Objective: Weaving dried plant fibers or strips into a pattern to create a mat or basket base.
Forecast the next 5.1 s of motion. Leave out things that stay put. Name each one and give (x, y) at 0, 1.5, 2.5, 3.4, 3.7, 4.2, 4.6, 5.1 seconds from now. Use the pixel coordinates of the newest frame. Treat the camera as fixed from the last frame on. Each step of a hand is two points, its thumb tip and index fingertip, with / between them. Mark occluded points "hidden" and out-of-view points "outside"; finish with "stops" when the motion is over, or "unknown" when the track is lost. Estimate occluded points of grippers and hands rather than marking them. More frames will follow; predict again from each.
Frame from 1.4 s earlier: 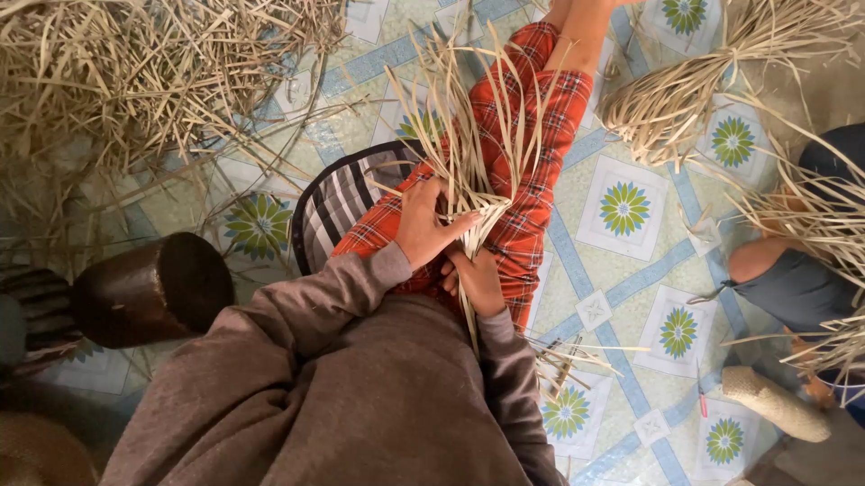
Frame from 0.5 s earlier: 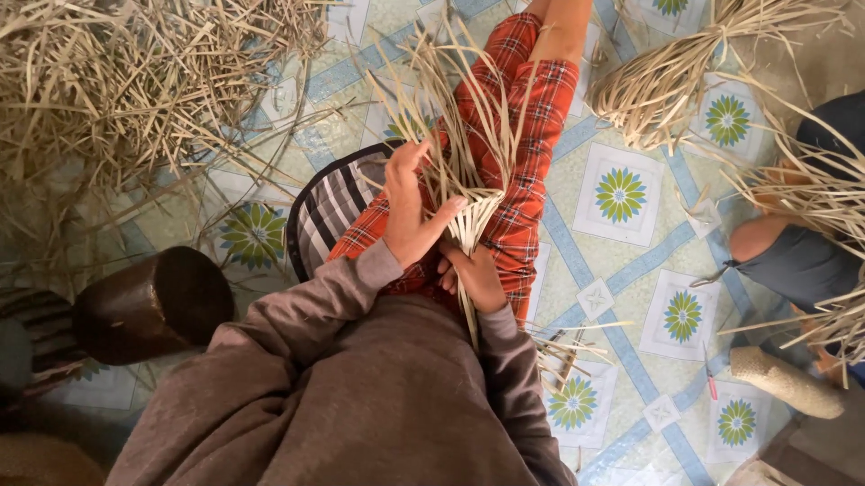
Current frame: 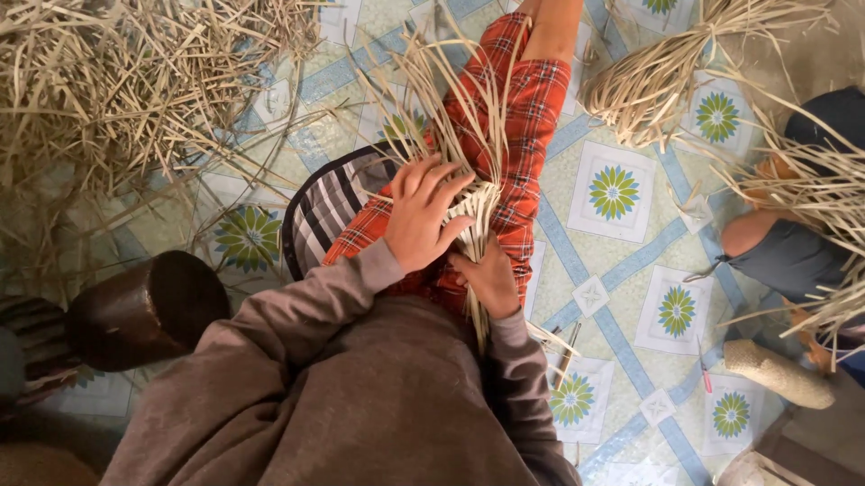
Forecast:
partly woven straw base with long loose strips: (476, 203) (508, 209) (494, 211) (485, 195) (480, 205) (487, 213) (474, 216) (475, 230)
left hand: (477, 220)/(476, 171) (464, 185)/(476, 184) (493, 207)/(473, 193) (483, 200)/(486, 153) (480, 198)/(475, 179) (432, 231)/(440, 234) (490, 235)/(474, 204) (477, 214)/(450, 229)
right hand: (454, 258)/(472, 239) (507, 223)/(480, 221) (486, 221)/(460, 237) (467, 240)/(509, 202) (502, 231)/(506, 191) (505, 240)/(519, 201) (471, 265)/(491, 219) (553, 333)/(561, 291)

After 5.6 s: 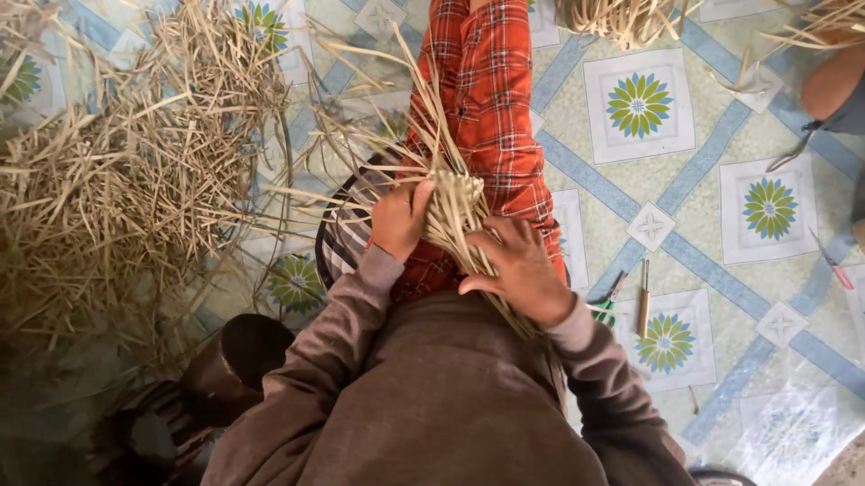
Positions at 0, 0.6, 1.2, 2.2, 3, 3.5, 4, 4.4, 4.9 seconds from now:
partly woven straw base with long loose strips: (457, 200) (448, 194) (450, 184) (458, 190) (427, 181) (424, 187) (432, 187) (452, 199) (444, 192)
left hand: (426, 179)/(420, 204) (418, 173)/(412, 196) (397, 131)/(399, 127) (447, 213)/(432, 174) (420, 186)/(406, 172) (416, 200)/(400, 181) (421, 204)/(406, 179) (456, 240)/(454, 205) (404, 170)/(408, 197)
right hand: (456, 286)/(462, 235) (485, 248)/(496, 209) (470, 219)/(477, 166) (441, 268)/(460, 186) (461, 260)/(470, 194) (530, 265)/(515, 211) (500, 304)/(540, 220) (472, 262)/(502, 205) (471, 253)/(496, 207)

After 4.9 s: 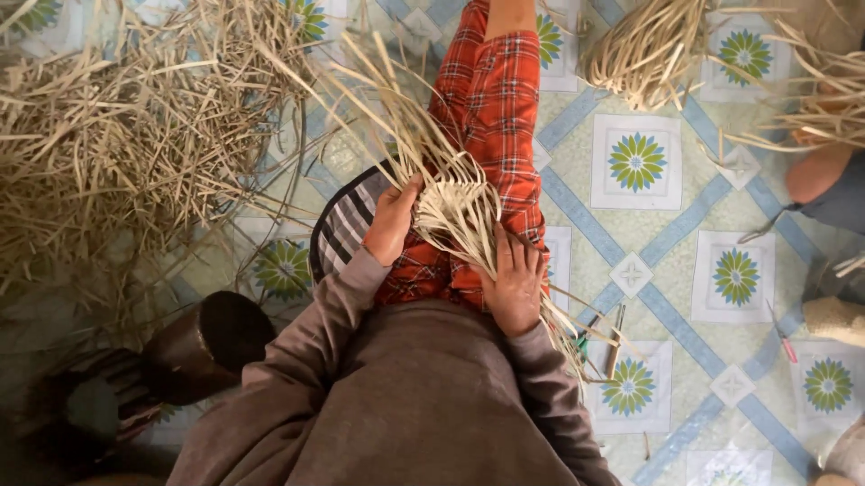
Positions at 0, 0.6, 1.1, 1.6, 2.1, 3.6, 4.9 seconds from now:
partly woven straw base with long loose strips: (451, 203) (457, 199) (468, 196) (467, 207) (469, 220) (462, 214) (454, 223)
left hand: (418, 175)/(416, 201) (381, 213)/(356, 203) (461, 219)/(442, 200) (467, 224)/(465, 222) (467, 247)/(463, 238) (452, 254)/(482, 222) (432, 273)/(400, 202)
right hand: (466, 265)/(498, 224) (481, 272)/(521, 213) (508, 269)/(534, 235) (508, 322)/(535, 263) (462, 269)/(456, 247) (530, 189)/(530, 181) (553, 185)/(534, 187)

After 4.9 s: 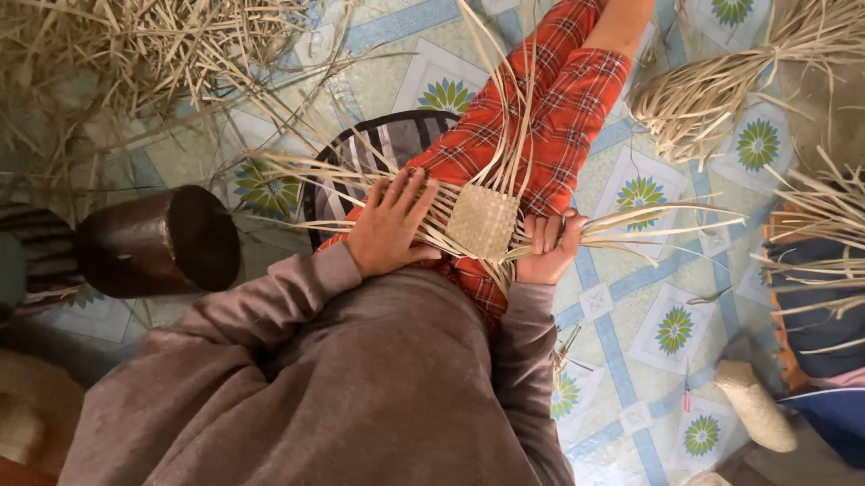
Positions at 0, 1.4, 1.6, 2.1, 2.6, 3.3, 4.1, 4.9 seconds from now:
partly woven straw base with long loose strips: (482, 221) (492, 221) (494, 220) (507, 223) (487, 215) (489, 229) (488, 241) (475, 239)
left hand: (443, 262)/(436, 180) (413, 170)/(444, 146) (469, 259)/(490, 187) (501, 219)/(505, 215) (508, 208)/(492, 184) (469, 82)/(461, 100) (501, 205)/(472, 222) (486, 201)/(449, 226)
right hand: (588, 220)/(571, 217) (533, 197)/(550, 212) (520, 183)/(540, 195) (473, 254)/(561, 179) (462, 267)/(525, 229) (519, 275)/(524, 228) (510, 272)/(513, 235) (494, 279)/(470, 241)

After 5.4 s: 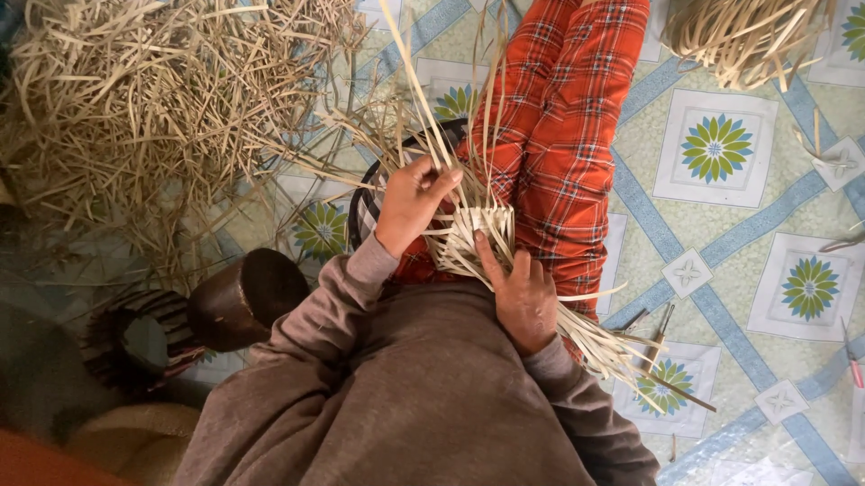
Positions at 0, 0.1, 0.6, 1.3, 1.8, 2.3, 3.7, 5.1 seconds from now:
partly woven straw base with long loose strips: (481, 228) (480, 228) (477, 229) (476, 228) (472, 223) (484, 223) (483, 223) (502, 220)
left hand: (463, 175)/(453, 187) (461, 176)/(455, 204) (472, 179)/(460, 203) (495, 192)/(465, 212) (469, 141)/(458, 163) (459, 182)/(464, 186) (457, 184)/(447, 213) (511, 180)/(473, 205)
right hand: (516, 264)/(478, 233) (516, 263)/(477, 232) (511, 265)/(473, 233) (509, 264)/(468, 233) (510, 259)/(503, 224) (517, 257)/(519, 218) (493, 262)/(500, 249) (505, 282)/(544, 196)

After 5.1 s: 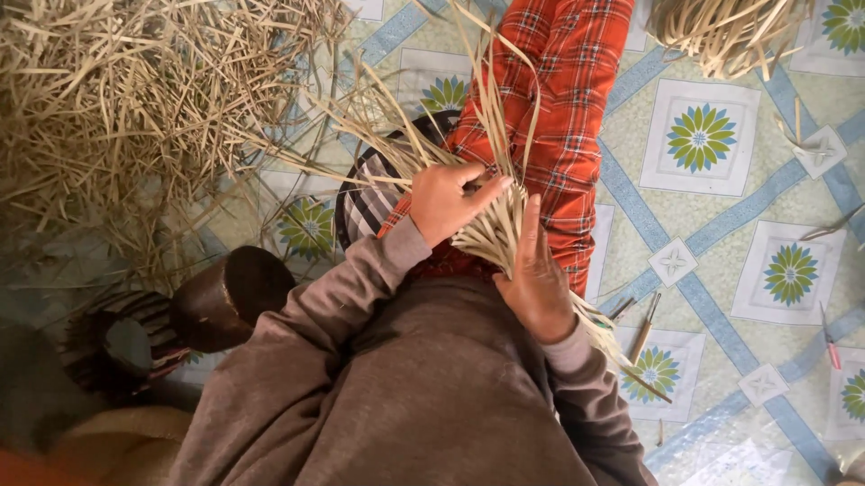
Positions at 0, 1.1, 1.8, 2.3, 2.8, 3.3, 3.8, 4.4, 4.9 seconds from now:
partly woven straw base with long loose strips: (496, 213) (549, 207) (537, 191) (534, 186) (531, 182) (526, 177) stops
left hand: (505, 172)/(467, 198) (478, 219)/(481, 221) (493, 215)/(477, 197) (496, 204)/(483, 204) (497, 185)/(486, 184) (500, 171)/(474, 143) (508, 176)/(486, 165) (505, 174)/(487, 169) (506, 169)/(490, 177)
right hand: (500, 275)/(538, 188) (542, 236)/(552, 226) (535, 225)/(553, 214) (523, 225)/(551, 207) (522, 224)/(551, 206) (518, 224)/(547, 205) (519, 228)/(552, 204) (521, 228)/(549, 204) (519, 231)/(544, 204)

